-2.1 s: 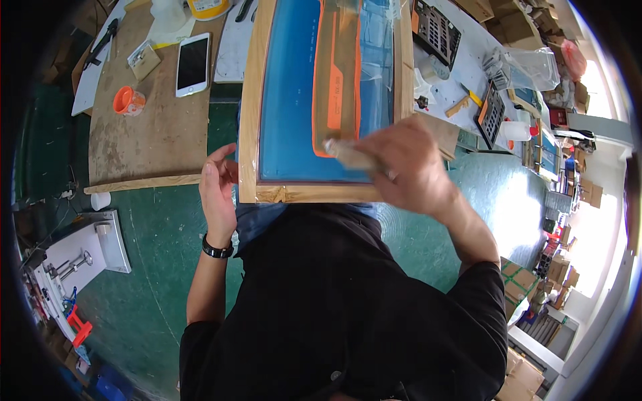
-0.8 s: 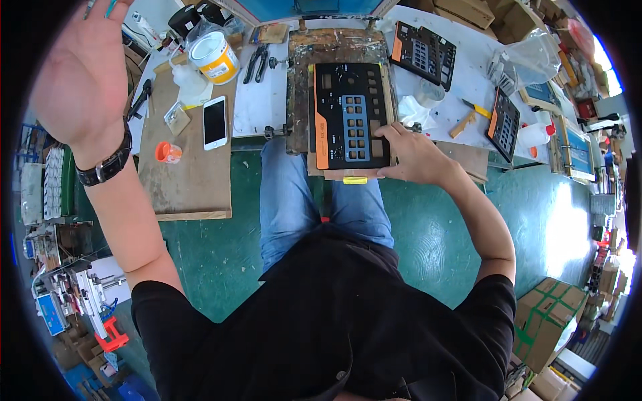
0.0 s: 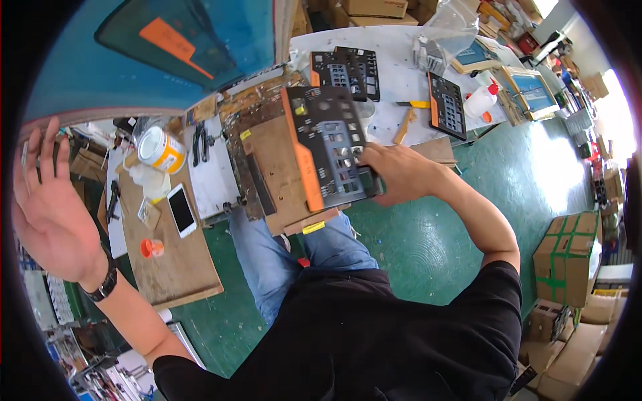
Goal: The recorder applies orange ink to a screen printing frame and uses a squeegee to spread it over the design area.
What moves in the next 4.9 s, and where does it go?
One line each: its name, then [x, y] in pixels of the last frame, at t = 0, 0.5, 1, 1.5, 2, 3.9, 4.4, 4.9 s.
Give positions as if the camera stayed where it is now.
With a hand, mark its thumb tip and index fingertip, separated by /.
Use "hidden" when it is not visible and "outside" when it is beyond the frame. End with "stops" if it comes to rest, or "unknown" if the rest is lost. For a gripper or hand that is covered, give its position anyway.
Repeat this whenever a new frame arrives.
wooden screen printing frame with blue mesh: [166, 50] [157, 38] [151, 50] [150, 47] [148, 41] [253, 192] [249, 192] [248, 194]
small wooden squeegee: hidden hidden hidden hidden hidden [232, 85] [236, 90] [240, 104]
black control panel with orange stripe: [331, 146] [405, 77] [391, 75] [391, 68] stops
right hand: [379, 191]/[370, 163] [425, 115]/[424, 97] [414, 104]/[409, 88] [366, 101]/[364, 82] [359, 105]/[358, 85] [250, 77]/[236, 63] [245, 91]/[238, 84] [253, 96]/[240, 94]

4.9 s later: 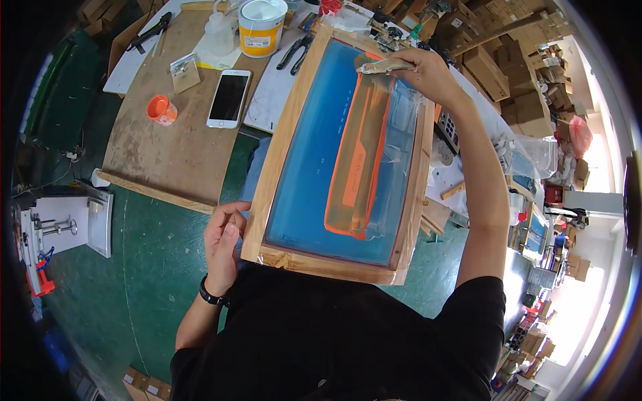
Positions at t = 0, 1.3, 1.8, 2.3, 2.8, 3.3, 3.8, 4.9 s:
small wooden squeegee: [385, 66] [383, 109] [374, 132] [362, 175] [364, 236] [418, 129] [395, 58] [396, 66]
right hand: [400, 73]/[391, 59] [402, 114]/[384, 101] [398, 134]/[378, 124] [394, 175]/[372, 167] [392, 228]/[374, 229] [437, 138]/[421, 124] [407, 63]/[403, 53] [417, 73]/[399, 59]

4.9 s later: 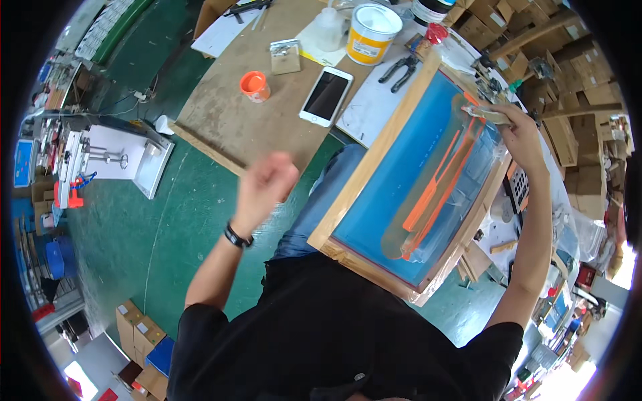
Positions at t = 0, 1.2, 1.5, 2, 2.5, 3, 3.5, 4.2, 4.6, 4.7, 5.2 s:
small wooden squeegee: [488, 114] [492, 123] [479, 102] [482, 109] [490, 118] [443, 216] [416, 280] [543, 240] [545, 251] [544, 250] [544, 217]
small orange ink cup: [255, 86] [294, 180] [311, 194] [304, 202] [306, 197] [315, 154] [400, 148] [481, 188] [511, 190] [512, 188] [508, 197]
left hand: [290, 173]/[287, 162] [307, 190]/[294, 160] [327, 209]/[313, 177] [324, 224]/[307, 178] [323, 223]/[307, 174] [324, 186]/[311, 139] [385, 180]/[390, 131] [451, 204]/[480, 166] [486, 224]/[510, 169] [485, 222]/[510, 168] [477, 235]/[507, 176]
right hand: [505, 127]/[493, 108] [505, 131]/[499, 119] [489, 114]/[484, 102] [495, 113]/[486, 100] [498, 131]/[500, 124] [456, 229]/[459, 220] [428, 287]/[430, 279] [535, 267]/[548, 240] [533, 258]/[553, 237] [534, 255]/[553, 238] [540, 229]/[555, 213]

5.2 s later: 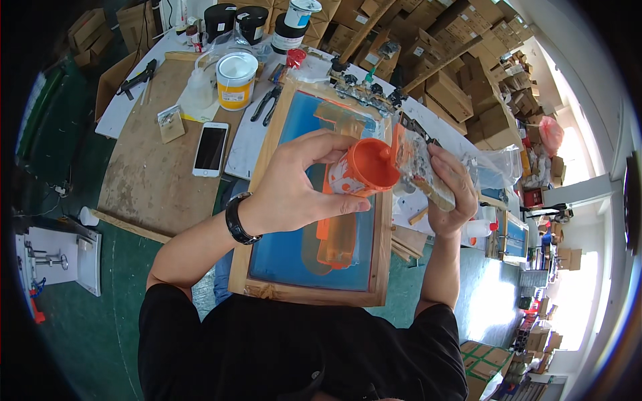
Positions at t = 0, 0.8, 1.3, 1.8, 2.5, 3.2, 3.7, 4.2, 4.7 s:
small wooden squeegee: [421, 168] [346, 107] [332, 247] [367, 282] [426, 191] [405, 129] [359, 110] [352, 248] [383, 263]
small orange ink cup: [364, 168] [260, 206] [247, 203] [249, 204] [347, 172] [313, 197] [274, 202] [262, 203] [270, 201]
left hand: [359, 211]/[361, 153] [272, 240]/[261, 191] [263, 243]/[245, 194] [264, 241]/[247, 191] [344, 210]/[343, 158] [312, 239]/[314, 184] [284, 240]/[278, 189] [271, 243]/[262, 191] [277, 238]/[269, 189]
right hand: [423, 180]/[428, 160] [355, 116]/[354, 106] [350, 251]/[344, 245] [381, 282]/[375, 267] [418, 205]/[422, 177] [404, 146]/[405, 132] [364, 114]/[369, 110] [370, 252]/[368, 246] [388, 276]/[383, 260]

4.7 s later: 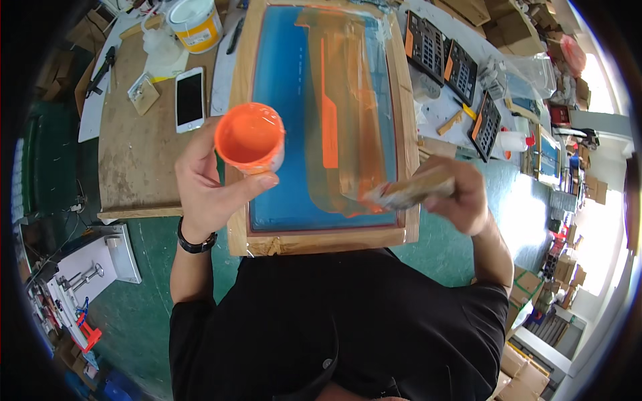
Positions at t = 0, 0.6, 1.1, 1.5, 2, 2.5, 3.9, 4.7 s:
small wooden squeegee: [411, 190] [443, 104] [413, 91] [446, 35] [409, 57] outside outside [390, 126]
small orange ink cup: [251, 139] [319, 90] [321, 101] [299, 91] [276, 85] [244, 105] [245, 93] [207, 114]
left hand: [270, 182]/[246, 124] [329, 145]/[309, 73] [333, 151]/[314, 81] [313, 133]/[294, 76] [292, 129]/[264, 73] [269, 140]/[236, 95] [267, 129]/[238, 82] [241, 152]/[202, 103]
right hand: [419, 207]/[411, 188] [439, 123]/[439, 80] [432, 116]/[431, 81] [458, 64]/[458, 21] [421, 69]/[417, 24] [359, 4]/outside [413, 6]/outside [428, 127]/[391, 119]

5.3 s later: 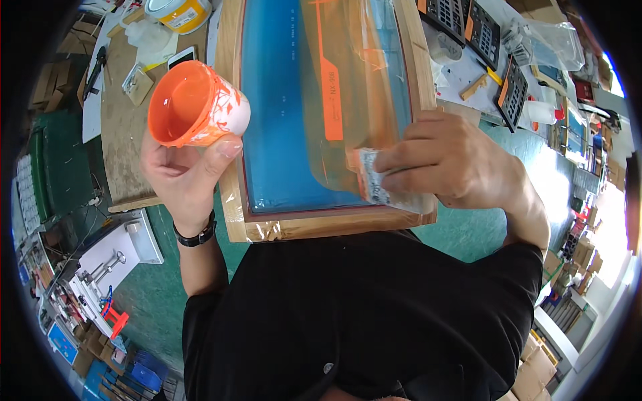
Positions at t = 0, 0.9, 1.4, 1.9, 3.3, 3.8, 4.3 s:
small wooden squeegee: [391, 180] [440, 8] [418, 31] outside outside outside outside
small orange ink cup: [198, 106] [283, 62] [282, 61] [286, 59] [218, 73] [210, 91] [189, 106]
left hand: [236, 150]/[188, 100] [303, 119]/[272, 48] [309, 118]/[274, 43] [306, 105]/[277, 38] [255, 113]/[215, 57] [248, 125]/[209, 79] [215, 133]/[184, 98]
right hand: [417, 175]/[400, 178] [468, 60]/[452, 16] [447, 62]/[437, 19] unknown

